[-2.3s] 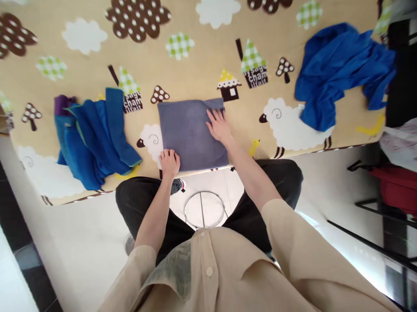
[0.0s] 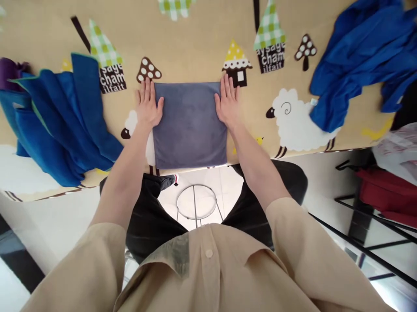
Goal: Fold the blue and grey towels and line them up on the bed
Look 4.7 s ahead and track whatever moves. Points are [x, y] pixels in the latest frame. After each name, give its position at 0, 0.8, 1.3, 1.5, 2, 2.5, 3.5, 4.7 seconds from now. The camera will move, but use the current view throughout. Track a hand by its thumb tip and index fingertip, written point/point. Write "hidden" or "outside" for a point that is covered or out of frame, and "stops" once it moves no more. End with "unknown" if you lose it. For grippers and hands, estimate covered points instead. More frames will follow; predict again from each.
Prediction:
grey towel: [190, 125] [188, 134] [190, 135] [191, 140] [191, 139] [190, 138] [191, 133] [192, 137]
left hand: [161, 101]/[150, 84] [159, 166]/[157, 163] [158, 170]/[159, 164] [160, 172]/[164, 167] [162, 174]/[163, 164] [163, 171]/[167, 164] [158, 160]/[161, 164] [163, 161]/[161, 161]
right hand: [216, 94]/[222, 80] [222, 163]/[222, 161] unknown

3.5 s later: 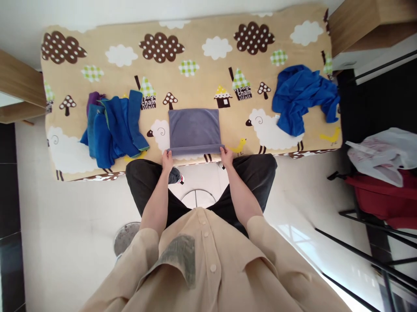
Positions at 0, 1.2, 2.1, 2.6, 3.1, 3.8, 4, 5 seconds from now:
grey towel: [195, 133] [195, 137] [195, 137] [195, 140] [195, 140] [195, 137] [195, 140] [196, 142]
left hand: [170, 152]/[171, 155] [173, 154]/[171, 155] [171, 156]/[171, 154] [171, 158]/[174, 157] [173, 163]/[174, 156] [170, 154]/[172, 158] [169, 153]/[171, 160] [173, 153]/[172, 156]
right hand: [221, 148]/[221, 153] [223, 150]/[224, 152] [220, 152]/[223, 151] [221, 155]/[217, 154] [221, 161]/[218, 153] [221, 150]/[220, 153] [222, 150]/[221, 155] unknown

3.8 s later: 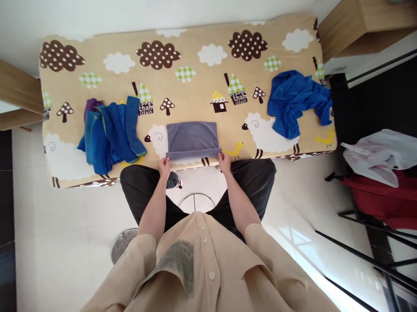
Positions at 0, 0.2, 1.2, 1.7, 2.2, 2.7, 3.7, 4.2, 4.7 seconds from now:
grey towel: [193, 141] [193, 143] [194, 146] [194, 146] [194, 147] [195, 148] stops
left hand: [168, 158]/[170, 162] [167, 158]/[169, 164] [171, 157]/[170, 160] [171, 159]/[169, 159] [169, 159]/[169, 157] [179, 166]/[174, 157] unknown

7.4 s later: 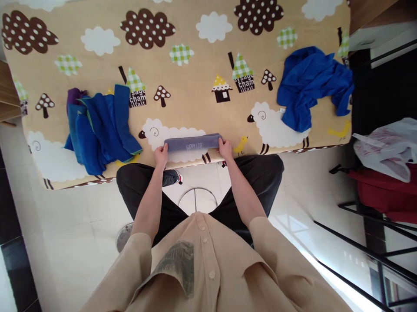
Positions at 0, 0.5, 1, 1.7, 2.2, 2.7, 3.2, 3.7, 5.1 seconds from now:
grey towel: [193, 143] [190, 142] [188, 148] [186, 144] [179, 145] [102, 151] [19, 193] [25, 189] [130, 127]
left hand: [166, 144]/[165, 152] [166, 146]/[166, 152] [190, 161]/[190, 147] [188, 157]/[185, 155] [174, 141]/[170, 140] [143, 141]/[144, 129] [102, 161]/[97, 149] [105, 159]/[102, 147] [167, 136]/[161, 131]
right hand: [218, 137]/[219, 143] [219, 137]/[221, 141] [203, 146]/[203, 138] [206, 143]/[204, 134] [210, 151]/[205, 141] [161, 155]/[162, 146] [127, 169]/[127, 159] [127, 170]/[127, 159] [245, 164]/[240, 163]

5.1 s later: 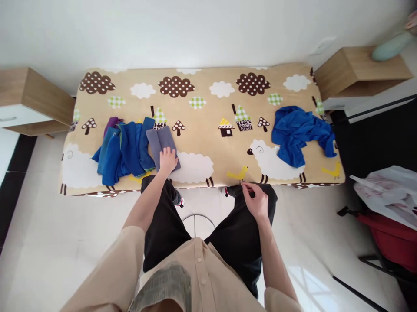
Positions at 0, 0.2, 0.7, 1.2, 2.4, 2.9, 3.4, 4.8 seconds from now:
grey towel: [162, 145] [163, 147] [161, 146] [157, 146] [158, 134] [153, 152] stops
blue towel with white tag: [297, 133] [297, 133] [297, 133] [297, 133] [297, 133] [297, 133] [300, 132] [210, 185]
left hand: [180, 158]/[176, 153] [185, 158]/[181, 152] [167, 165]/[168, 162] [169, 156]/[169, 147] [169, 147]/[171, 134] unknown
right hand: [246, 187]/[242, 186] [244, 181]/[240, 181] [235, 180]/[233, 180] [232, 181]/[232, 181] [231, 174]/[229, 176] [277, 158]/[277, 154] [280, 155]/[280, 152] [182, 221]/[181, 219]

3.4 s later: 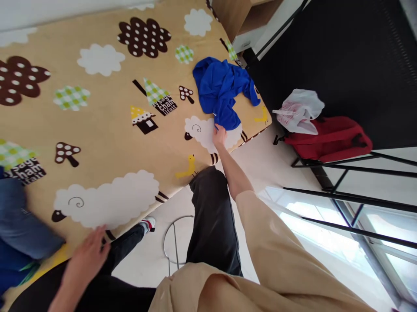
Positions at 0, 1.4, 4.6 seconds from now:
blue towel with white tag: [223, 93] [157, 241] outside
left hand: [120, 247]/[126, 230] [138, 308]/[140, 293] unknown
right hand: [216, 129]/[215, 125] [140, 302]/[139, 298] [201, 192]/[198, 182]

